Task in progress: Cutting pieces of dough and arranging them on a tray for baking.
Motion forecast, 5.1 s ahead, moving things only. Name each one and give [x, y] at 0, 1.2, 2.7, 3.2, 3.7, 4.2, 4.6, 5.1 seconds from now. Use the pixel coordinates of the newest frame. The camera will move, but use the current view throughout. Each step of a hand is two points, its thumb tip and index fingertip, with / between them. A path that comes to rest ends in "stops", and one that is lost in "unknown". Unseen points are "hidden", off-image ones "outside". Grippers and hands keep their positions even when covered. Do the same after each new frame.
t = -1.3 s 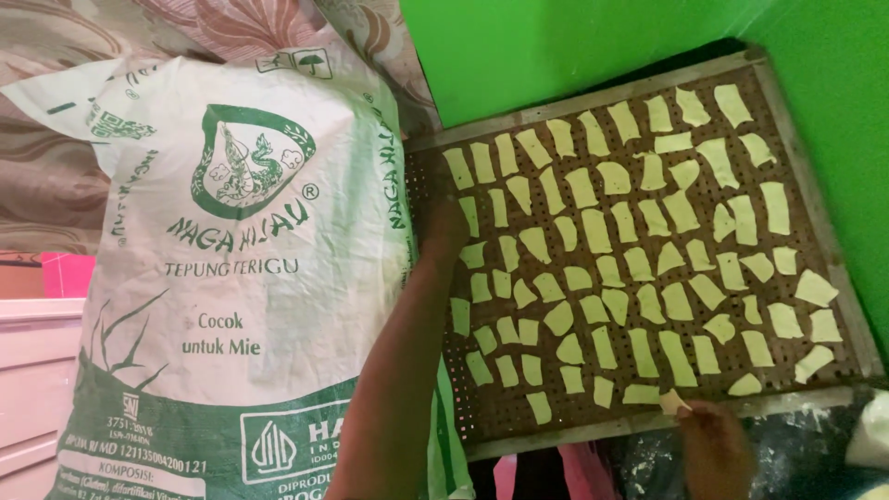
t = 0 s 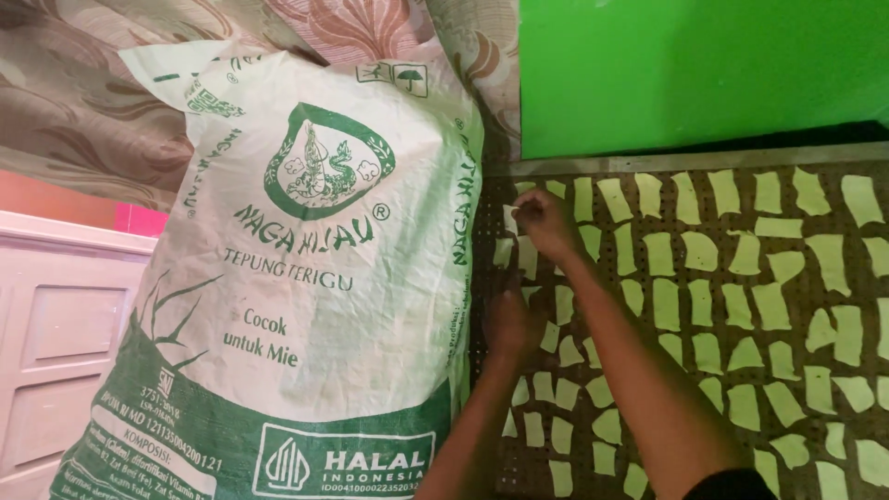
left hand: [540, 294]/[512, 258] [565, 343]/[546, 304] outside outside outside outside outside outside
right hand: [516, 213]/[519, 207] [573, 236]/[568, 222] outside outside outside outside outside outside

